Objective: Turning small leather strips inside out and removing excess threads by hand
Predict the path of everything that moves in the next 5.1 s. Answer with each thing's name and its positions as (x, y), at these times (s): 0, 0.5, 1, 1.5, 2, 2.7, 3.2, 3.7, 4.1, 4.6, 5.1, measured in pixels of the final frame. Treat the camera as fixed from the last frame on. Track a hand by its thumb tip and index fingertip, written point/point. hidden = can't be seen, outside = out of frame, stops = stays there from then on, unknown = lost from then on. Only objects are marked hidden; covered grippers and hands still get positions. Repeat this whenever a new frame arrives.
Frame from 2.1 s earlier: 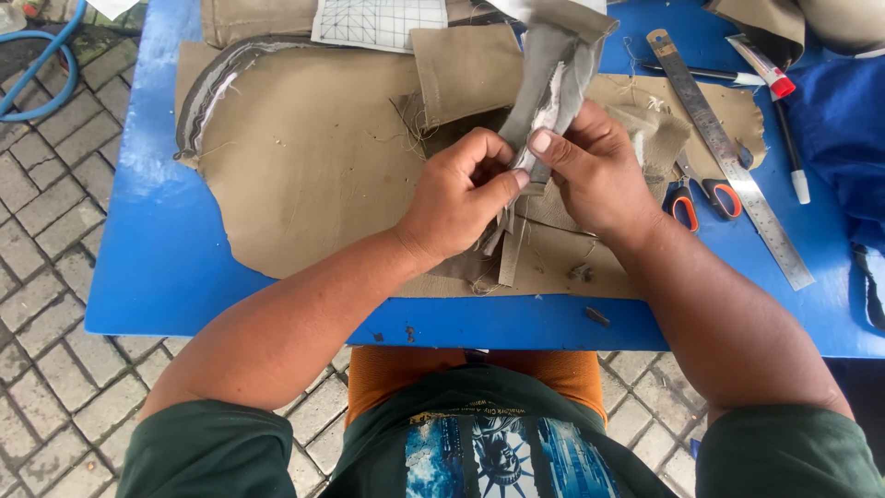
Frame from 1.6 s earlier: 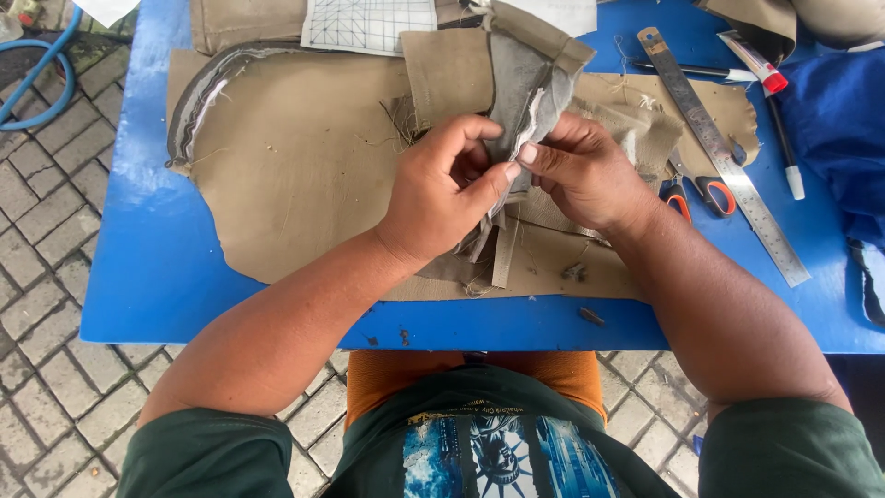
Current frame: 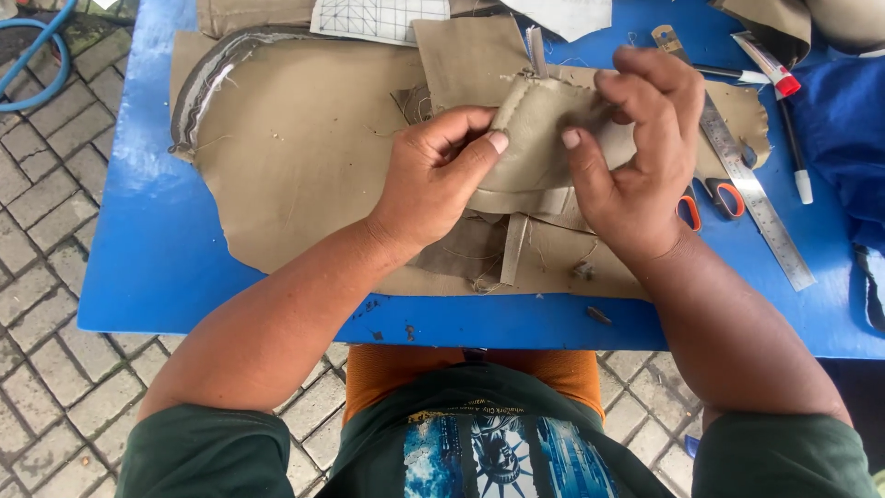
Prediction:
tan leather piece with gray backing: (539, 141) (543, 158) (559, 124) (528, 122) (499, 146) (504, 147) (490, 126) (488, 124) (480, 114) stops
narrow pale pink fabric strip: (535, 50) (548, 67) (562, 67) stops
left hand: (502, 138)/(511, 134) (513, 155)/(520, 129) (505, 150)/(500, 130) (514, 160)/(496, 168) (415, 102)/(435, 100) (449, 96)/(373, 35) (524, 188)/(500, 140) (510, 183)/(482, 178) (495, 142)/(488, 144) (519, 175)/(514, 168) (493, 180)/(480, 183)
right hand: (574, 128)/(595, 89) (568, 116)/(581, 123) (585, 129)/(581, 153) (527, 145)/(526, 159) (545, 167)/(540, 105) (555, 139)/(549, 98) (531, 168)/(528, 114) (530, 157)/(534, 113) (494, 206)/(519, 132) (505, 204)/(515, 132) (522, 167)/(511, 130)

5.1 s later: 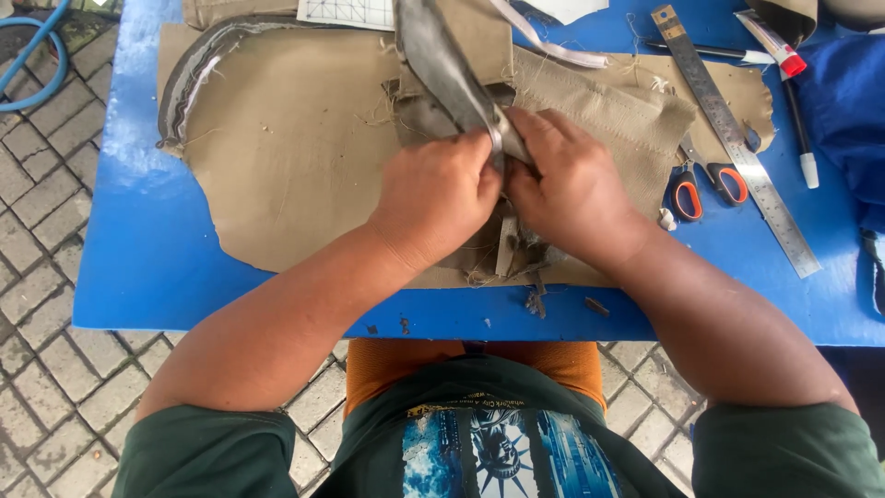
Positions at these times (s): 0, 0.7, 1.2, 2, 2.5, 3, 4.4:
tan leather piece with gray backing: (470, 104) (534, 199) (533, 202) (533, 207) (533, 207) (547, 187) (479, 98)
left hand: (490, 167)/(476, 171) (494, 207)/(496, 226) (494, 168)/(485, 173) (514, 184)/(492, 178) (505, 175)/(483, 173) (524, 130)/(496, 129) (480, 122)/(466, 146)
right hand: (519, 153)/(508, 116) (525, 192)/(553, 212) (564, 194)/(544, 177) (549, 176)/(543, 181) (530, 171)/(524, 161) (553, 143)/(537, 108) (513, 115)/(519, 118)

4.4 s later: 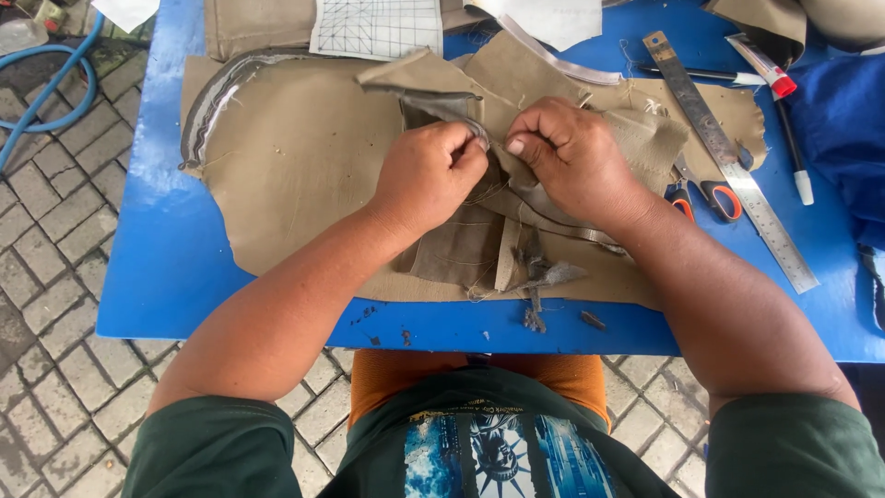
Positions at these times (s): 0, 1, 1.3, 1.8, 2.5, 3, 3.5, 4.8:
tan leather piece with gray backing: (477, 122) (467, 123) (481, 105) (518, 102) (489, 121) (478, 111) (506, 124) (487, 115)
left hand: (479, 144)/(466, 166) (443, 115)/(448, 120) (452, 138)/(417, 146) (516, 156)/(488, 144) (424, 91)/(426, 111) (432, 85)/(427, 87) (447, 82)/(451, 82) (462, 113)/(470, 121)
right hand: (509, 137)/(515, 139) (517, 146)/(521, 116) (533, 130)/(522, 103) (511, 166)/(515, 146) (547, 151)/(546, 142) (550, 118)/(547, 113) (610, 82)/(611, 107) (545, 121)/(555, 92)

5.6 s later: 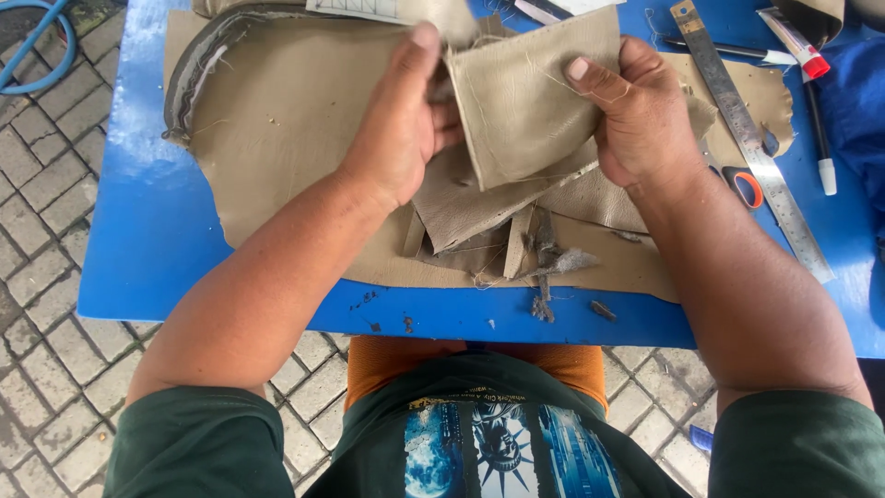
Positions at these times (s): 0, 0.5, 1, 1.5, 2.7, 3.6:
tan leather piece with gray backing: (526, 104) (513, 136) (525, 156) (523, 157) (535, 151) (549, 185)
left hand: (424, 42)/(465, 33) (490, 106)/(487, 122) (507, 128)/(490, 157) (505, 137)/(490, 158) (500, 126)/(521, 99) (467, 83)/(470, 21)
right hand: (572, 65)/(577, 43) (586, 82)/(588, 66) (582, 76)/(595, 69) (567, 83)/(572, 91) (572, 86)/(581, 84) (536, 105)/(552, 62)

